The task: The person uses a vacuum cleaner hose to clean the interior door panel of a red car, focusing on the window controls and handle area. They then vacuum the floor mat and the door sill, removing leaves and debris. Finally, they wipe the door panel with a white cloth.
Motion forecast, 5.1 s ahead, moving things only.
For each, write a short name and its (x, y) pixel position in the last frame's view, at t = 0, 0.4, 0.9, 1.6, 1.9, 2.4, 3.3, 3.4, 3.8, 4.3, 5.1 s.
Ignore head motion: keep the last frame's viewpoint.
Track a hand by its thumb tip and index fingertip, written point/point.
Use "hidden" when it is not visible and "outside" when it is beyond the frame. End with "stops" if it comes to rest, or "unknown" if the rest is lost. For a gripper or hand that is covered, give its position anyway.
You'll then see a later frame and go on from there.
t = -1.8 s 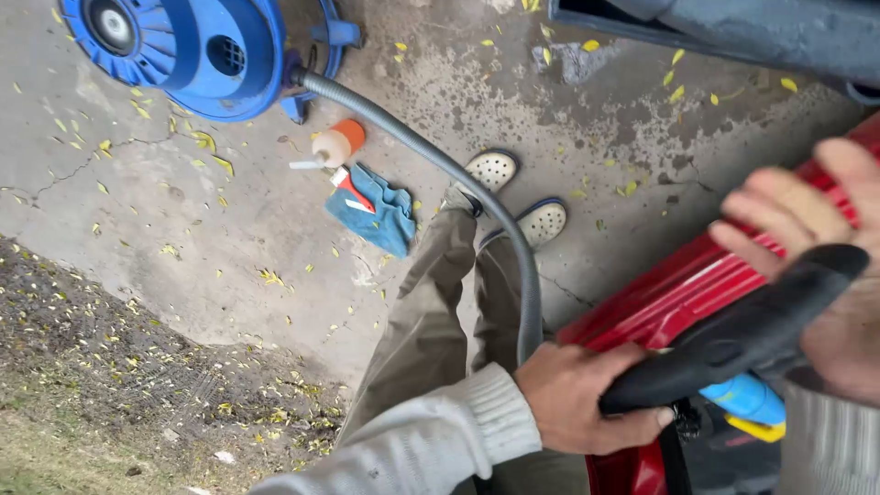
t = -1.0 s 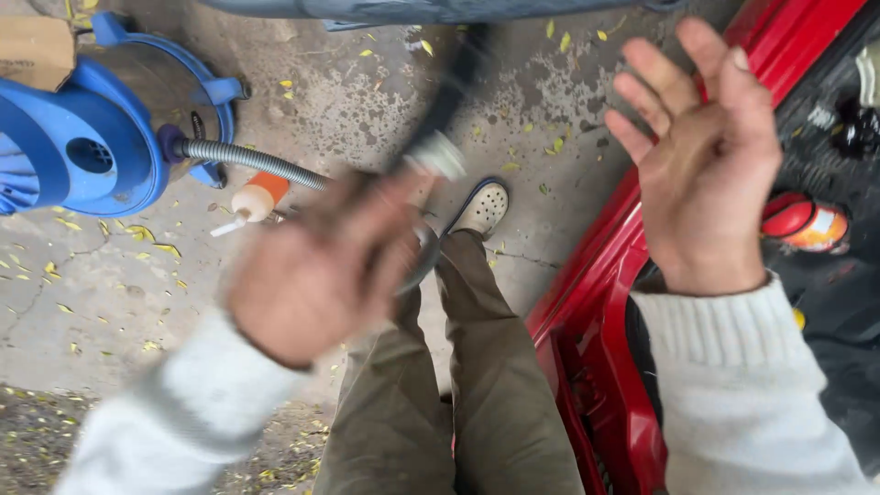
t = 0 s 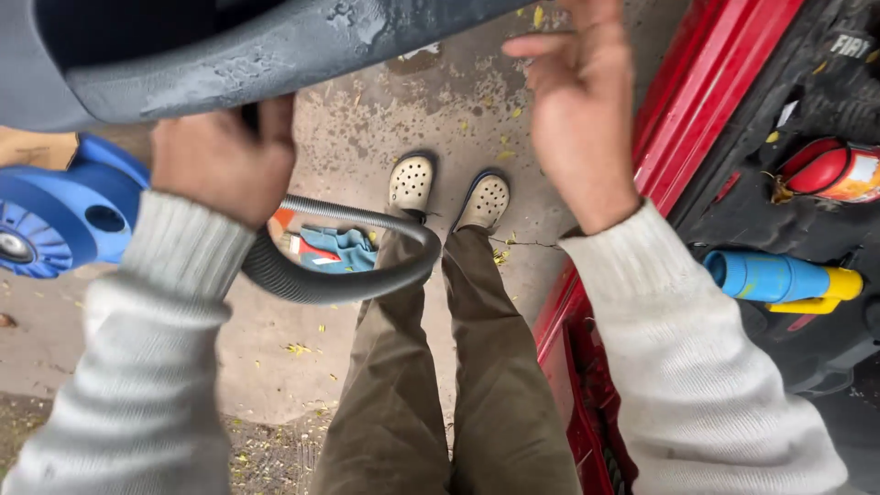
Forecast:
gray vacuum hose with black nozzle: (268, 268) (315, 225) (511, 22) outside (731, 39) outside outside outside outside outside outside
left hand: (286, 89)/(268, 59) (332, 60)/(338, 84) (515, 39)/outside (644, 58)/outside (660, 152)/(704, 108) (628, 56)/(618, 8) (625, 14)/(620, 2) (611, 28)/(608, 16) (570, 48)/(564, 39) (563, 70)/(559, 63) (561, 88)/(558, 86)
right hand: (552, 71)/outside (671, 123)/(713, 64) (669, 151)/(709, 100) (687, 125)/(732, 71) (815, 13)/outside outside outside outside outside outside outside

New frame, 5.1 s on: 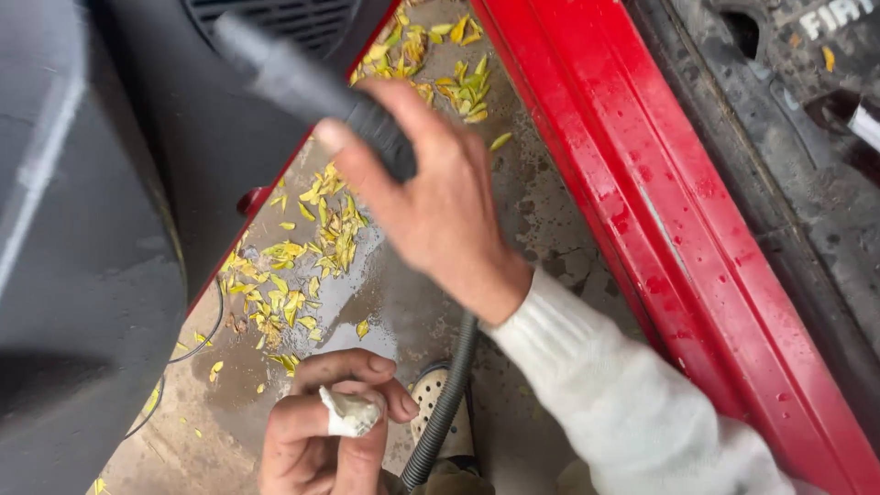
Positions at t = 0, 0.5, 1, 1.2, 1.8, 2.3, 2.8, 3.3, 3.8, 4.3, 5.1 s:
gray vacuum hose with black nozzle: (374, 131) (392, 140) (445, 108) (391, 146) (415, 140) (397, 156) (387, 157) (430, 87) (432, 66) (420, 26) (470, 112)
left hand: (368, 409)/(361, 411) (386, 437)/(377, 429) (381, 451)/(377, 444) (378, 448)/(377, 438) (387, 431)/(386, 426) (383, 452)/(384, 444) (388, 455)/(386, 449) (378, 427)/(379, 438) (366, 421)/(362, 434) (365, 420)/(374, 426) (368, 426)/(374, 433)
right hand: (322, 119)/(351, 103) (360, 132)/(381, 119) (372, 111)/(388, 93) (364, 126)/(384, 119) (384, 122)/(395, 135) (365, 145)/(377, 146) (354, 147)/(366, 149) (406, 85)/(417, 101) (411, 44)/(420, 72) outside/(391, 14) (468, 9)/(433, 50)

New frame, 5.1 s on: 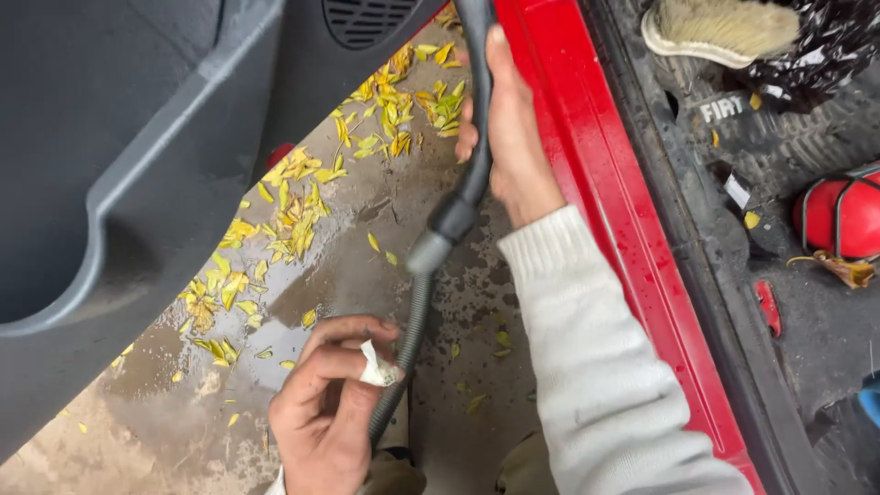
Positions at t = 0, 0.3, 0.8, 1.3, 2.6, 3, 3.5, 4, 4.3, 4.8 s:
gray vacuum hose with black nozzle: (478, 124) (490, 76) (453, 137) (365, 220) (347, 243) (242, 312) (252, 304) (226, 337) (107, 473) outside
left hand: (377, 375)/(382, 382) (371, 379)/(374, 384) (365, 375)/(368, 379) (292, 416)/(297, 425) (371, 290)/(307, 226) (344, 334)/(319, 292) (281, 386)/(252, 363) (224, 386)/(188, 350) outside/(157, 479) outside
right hand: (499, 41)/(453, 67) (465, 49)/(477, 51) (425, 125)/(438, 123) (331, 219)/(354, 183) (313, 145)/(319, 149) (231, 320)/(232, 301) (222, 320)/(229, 299) (203, 346)/(214, 306) outside/(50, 475) outside

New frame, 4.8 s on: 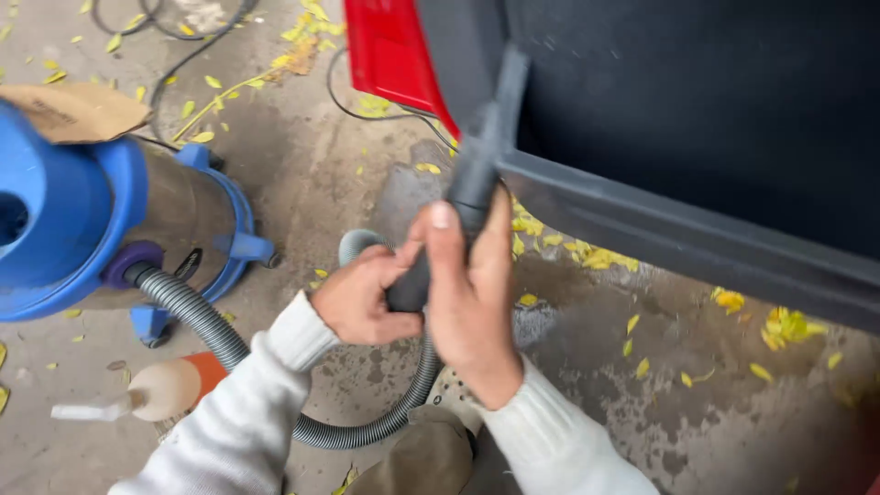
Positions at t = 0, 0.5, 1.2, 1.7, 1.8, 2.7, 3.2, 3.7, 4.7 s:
gray vacuum hose with black nozzle: (461, 220) (411, 227) (452, 202) (405, 194) (384, 192) hidden hidden hidden hidden
left hand: (419, 324)/(435, 261) (324, 363)/(302, 310) (297, 340)/(263, 280) (301, 361)/(324, 249) (293, 349)/(290, 217) unknown
right hand: (426, 202)/(441, 155) (482, 117)/(431, 54) (587, 108)/(425, 88) (545, 78)/(412, 78) (514, 60)/(388, 63) unknown

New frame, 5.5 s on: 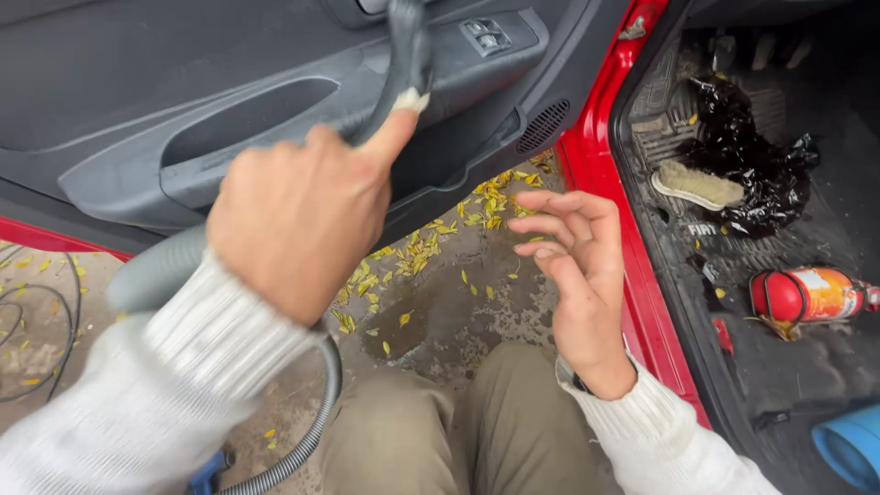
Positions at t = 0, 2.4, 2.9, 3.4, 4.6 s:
gray vacuum hose with black nozzle: (392, 96) hidden hidden (333, 111) (270, 145)
right hand: (547, 257)/(556, 203) (582, 264)/(595, 216) (581, 266)/(597, 219) (574, 273)/(585, 227) (481, 268)/(477, 214)

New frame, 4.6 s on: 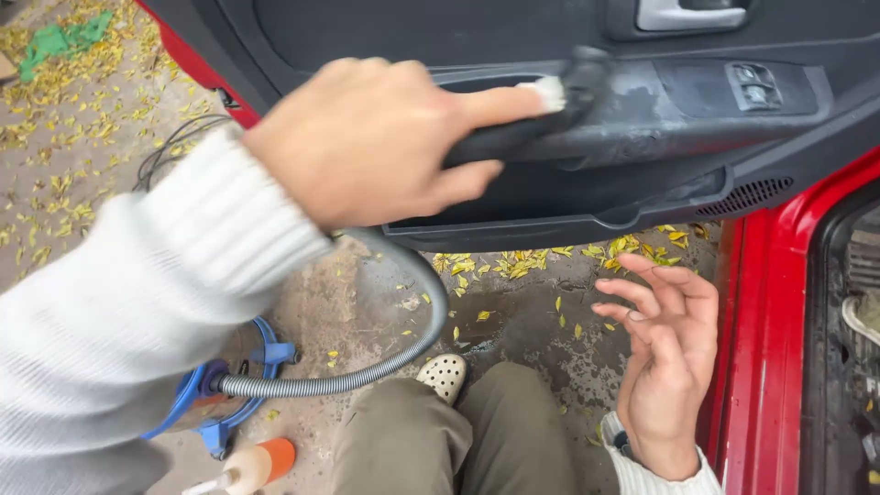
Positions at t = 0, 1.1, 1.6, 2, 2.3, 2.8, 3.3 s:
gray vacuum hose with black nozzle: (516, 135) (327, 362) outside outside (33, 327) stops
left hand: (453, 182)/(499, 97) outside (39, 355)/(41, 357) unknown
right hand: (640, 322)/(661, 268) (354, 336)/(334, 348) outside outside outside/(11, 364) unknown

